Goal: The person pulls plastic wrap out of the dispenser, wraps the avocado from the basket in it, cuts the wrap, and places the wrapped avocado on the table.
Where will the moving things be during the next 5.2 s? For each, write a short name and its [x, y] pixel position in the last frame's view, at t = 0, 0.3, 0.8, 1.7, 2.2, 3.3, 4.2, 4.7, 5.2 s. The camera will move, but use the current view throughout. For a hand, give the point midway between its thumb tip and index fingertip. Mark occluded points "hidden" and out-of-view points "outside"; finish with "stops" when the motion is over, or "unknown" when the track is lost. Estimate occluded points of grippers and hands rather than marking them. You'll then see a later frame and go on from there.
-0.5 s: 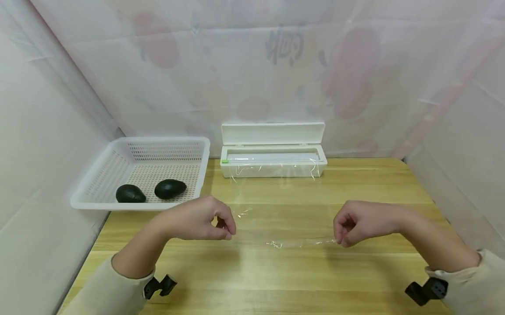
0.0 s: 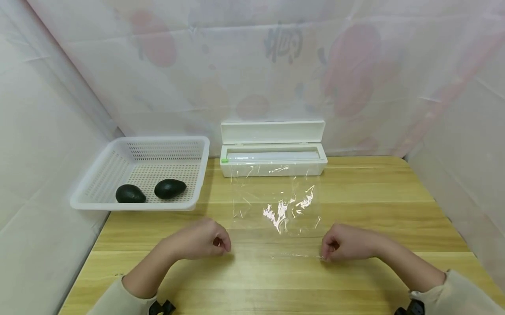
left hand: [231, 255] [227, 269] [231, 273] [229, 270] [224, 269] [229, 275] [237, 262] [237, 261] [210, 222]
right hand: [338, 263] [336, 273] [333, 275] [332, 279] [332, 279] [328, 267] [325, 264] [336, 264] [337, 267]

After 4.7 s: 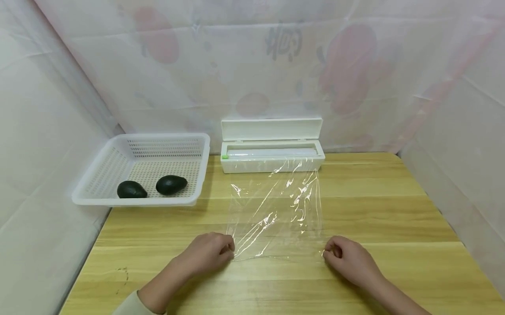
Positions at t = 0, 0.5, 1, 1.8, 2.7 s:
dark green avocado: [171, 185] [171, 185] [171, 185] [173, 185] [184, 163]
left hand: [238, 255] [212, 217] [182, 179] [185, 186] [199, 164]

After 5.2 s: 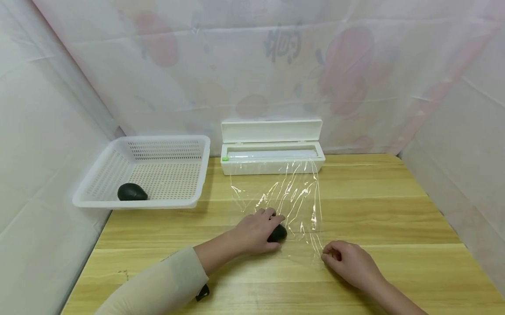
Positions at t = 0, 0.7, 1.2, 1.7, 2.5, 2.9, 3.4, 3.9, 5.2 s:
clear plastic wrap sheet: [276, 213] [277, 211] [277, 212] [279, 211] [276, 201] [275, 200] [275, 199] stops
dark green avocado: [273, 233] [273, 226] [273, 226] [276, 227] [275, 223] stops
left hand: [291, 233] [289, 228] [288, 228] [289, 230] [282, 227] [282, 223] [281, 220] [281, 220] [277, 223]
right hand: [331, 258] [332, 257] [305, 266] [304, 262] [302, 233] [303, 225] [304, 217] [288, 224] [283, 222]

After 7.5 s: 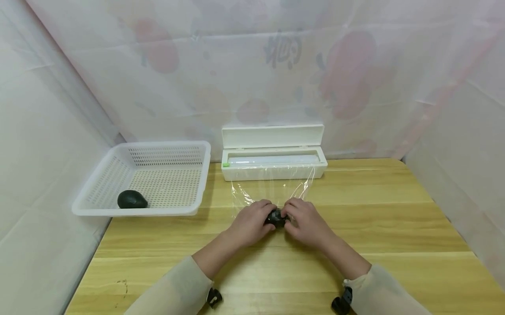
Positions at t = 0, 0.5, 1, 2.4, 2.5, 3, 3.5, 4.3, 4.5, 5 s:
clear plastic wrap sheet: [274, 196] [274, 195] [274, 194] [273, 190] [273, 189] [274, 188] [274, 187] [274, 185] stops
dark green avocado: [275, 218] [276, 216] [275, 215] [275, 207] [275, 207] [275, 205] [276, 203] [275, 199] [274, 197] [274, 194]
left hand: [283, 219] [284, 216] [282, 214] [281, 208] [281, 207] [282, 201] [281, 199] [282, 197] [280, 196] [278, 192]
right hand: [292, 222] [291, 215] [286, 220] [288, 208] [288, 206] [289, 203] [292, 200] [287, 200] [283, 200] [283, 195]

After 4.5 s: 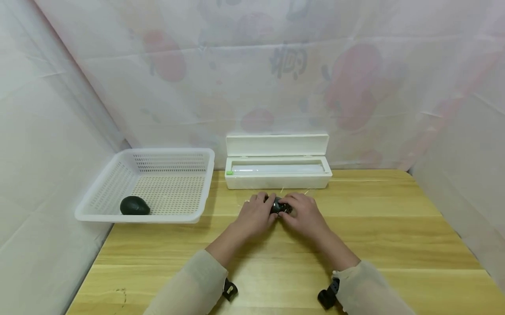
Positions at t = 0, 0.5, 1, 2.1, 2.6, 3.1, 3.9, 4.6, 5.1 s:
dark green avocado: [278, 206] [277, 203] [276, 201] [275, 200] [276, 195] stops
left hand: [284, 204] [282, 201] [280, 201] [281, 202] [279, 195] [280, 195] [270, 191] [271, 195] [281, 194]
right hand: [286, 209] [287, 204] [287, 200] stops

